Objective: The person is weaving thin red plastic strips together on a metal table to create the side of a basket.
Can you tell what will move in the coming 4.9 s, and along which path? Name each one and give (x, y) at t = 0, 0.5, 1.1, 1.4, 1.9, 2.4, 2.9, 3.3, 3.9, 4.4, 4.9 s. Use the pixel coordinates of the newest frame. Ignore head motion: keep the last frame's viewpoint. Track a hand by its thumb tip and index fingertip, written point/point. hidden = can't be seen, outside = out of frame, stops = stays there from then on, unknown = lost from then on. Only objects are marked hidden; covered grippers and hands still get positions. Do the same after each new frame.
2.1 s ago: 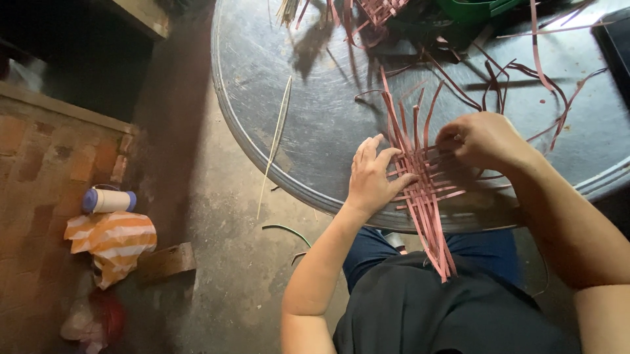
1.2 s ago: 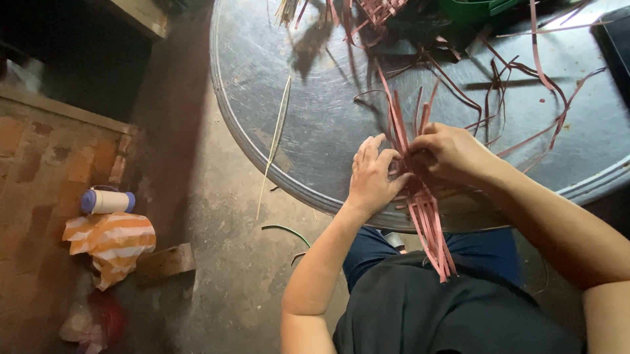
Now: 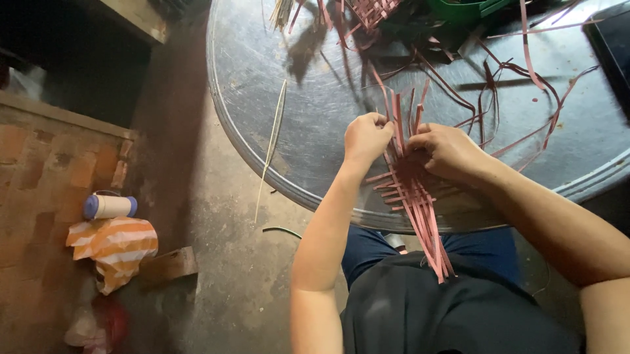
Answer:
thin red plastic strip: (518, 143) (518, 142) (520, 142) (519, 141) (520, 141) (520, 141) (519, 144) (517, 143) (542, 126) (535, 122) (525, 128)
left hand: (394, 127)/(388, 125) (390, 143)/(387, 144) (386, 153)/(382, 157) (387, 155)/(386, 159) (387, 159)/(385, 165) (387, 159)/(381, 168) (392, 176)/(383, 150) (401, 194)/(389, 160) (408, 191)/(395, 159) (435, 216)/(404, 178) (431, 214)/(405, 178)
right hand: (425, 160)/(405, 152) (420, 157)/(406, 153) (413, 156)/(408, 154) (412, 156)/(408, 154) (410, 157)/(409, 154) (414, 158)/(408, 155) (414, 158)/(406, 152) (414, 158)/(406, 153) (455, 134)/(444, 127) (467, 145)/(444, 133) (435, 150)/(423, 145)

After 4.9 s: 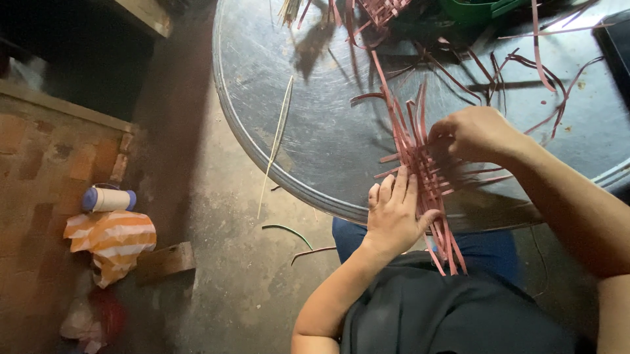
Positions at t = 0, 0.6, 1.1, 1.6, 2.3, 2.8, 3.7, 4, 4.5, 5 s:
thin red plastic strip: (537, 128) (548, 122) (540, 126) (542, 125) (523, 134) (516, 135) stops
left hand: (439, 213)/(413, 175) (437, 209)/(428, 184) (450, 223)/(431, 181) (450, 222)/(431, 182) (442, 211)/(412, 170) (438, 209)/(400, 148) (437, 206)/(398, 149) (437, 205)/(400, 150) (409, 184)/(387, 151) (396, 185)/(391, 180)
right hand: (445, 148)/(432, 143) (471, 144)/(451, 138) (456, 148)/(433, 141) (448, 146)/(434, 145) (429, 164)/(426, 150) (422, 168)/(418, 148) (422, 170)/(421, 150) stops

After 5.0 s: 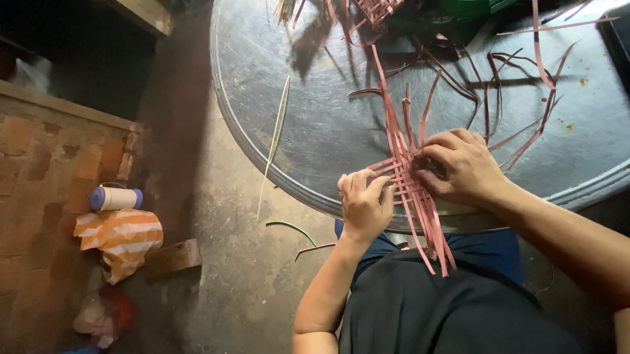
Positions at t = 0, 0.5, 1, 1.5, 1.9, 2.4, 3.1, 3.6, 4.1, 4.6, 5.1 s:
left hand: (393, 187)/(388, 181) (400, 203)/(389, 178) (409, 199)/(395, 178) (414, 197)/(390, 165) (417, 195)/(392, 159) (416, 192)/(396, 157) (413, 194)/(401, 162) (414, 194)/(402, 162) (415, 193)/(418, 162) (419, 194)/(418, 162) (423, 197)/(418, 168)
right hand: (418, 175)/(419, 155) (418, 189)/(417, 157) (419, 199)/(412, 160) (418, 200)/(412, 159) (421, 197)/(415, 152) (419, 199)/(414, 153) (419, 199)/(415, 151) (419, 199)/(416, 154) (425, 198)/(415, 154) (437, 208)/(428, 156) (433, 210)/(420, 154)

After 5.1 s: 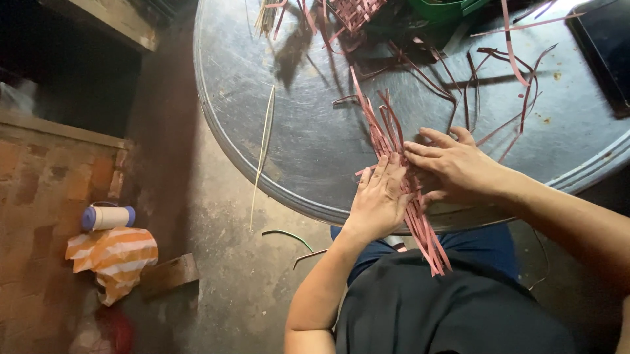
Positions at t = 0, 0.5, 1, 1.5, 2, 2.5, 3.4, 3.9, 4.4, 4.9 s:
thin red plastic strip: (378, 71) (378, 71) (378, 71) (378, 71) (378, 71) (378, 71) (378, 71) (378, 71) (378, 71) (386, 57)
left hand: (411, 197)/(405, 169) (410, 195)/(411, 172) (410, 197)/(404, 168) (413, 196)/(408, 171) (403, 196)/(409, 173) (405, 196)/(409, 177) (395, 197)/(389, 171) (423, 209)/(410, 178) (426, 212)/(411, 172) (424, 214)/(409, 174)
right hand: (422, 209)/(405, 154) (429, 213)/(413, 171) (428, 212)/(411, 170) (427, 215)/(410, 172) (412, 175)/(394, 154) (405, 168)/(383, 138) (403, 202)/(384, 153) (410, 205)/(382, 152) (421, 140)/(404, 111) (404, 70)/(391, 65)

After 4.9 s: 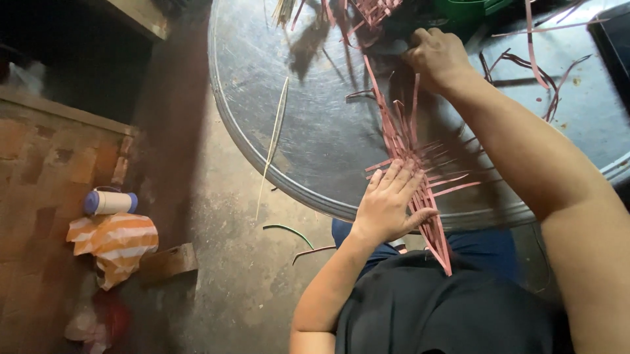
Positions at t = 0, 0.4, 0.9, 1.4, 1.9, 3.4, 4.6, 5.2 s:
thin red plastic strip: (404, 55) (408, 12) (390, 26) (461, 75) (528, 120) (520, 113) (519, 97) (522, 90)
left hand: (435, 213)/(421, 173) (435, 213)/(421, 172) (435, 215)/(422, 173) (434, 214)/(422, 172) (434, 213)/(421, 173) (413, 177)/(417, 155) (409, 179)/(418, 151) (415, 179)/(415, 149)
right hand: (420, 69)/(408, 63) (425, 20)/(419, 29) (400, 9)/(389, 39) (495, 31)/(486, 68) (431, 145)/(431, 141) (435, 128)/(419, 127) (426, 123)/(407, 122) (439, 122)/(415, 124)

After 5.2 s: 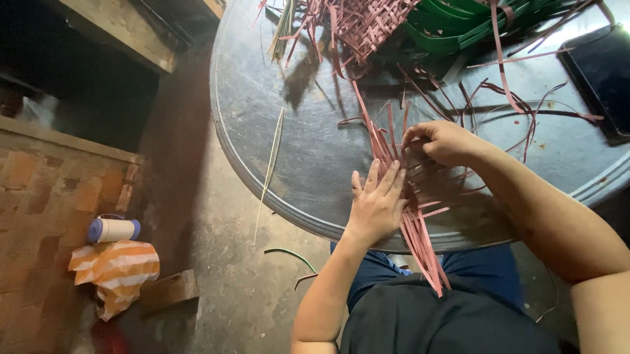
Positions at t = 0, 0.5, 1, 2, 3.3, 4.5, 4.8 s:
thin red plastic strip: (497, 116) (498, 116) (492, 109) (493, 114) (490, 120) (481, 111) (489, 110)
left hand: (406, 200)/(404, 172) (407, 201)/(403, 173) (408, 203)/(400, 172) (394, 144)/(389, 141) (385, 151)/(382, 154) (379, 159)/(378, 156) (383, 158)/(395, 151)
right hand: (424, 147)/(403, 148) (424, 148)/(404, 150) (417, 154)/(402, 150) (415, 155)/(408, 152) (427, 159)/(409, 149) (407, 156)/(403, 153) (420, 156)/(413, 153)

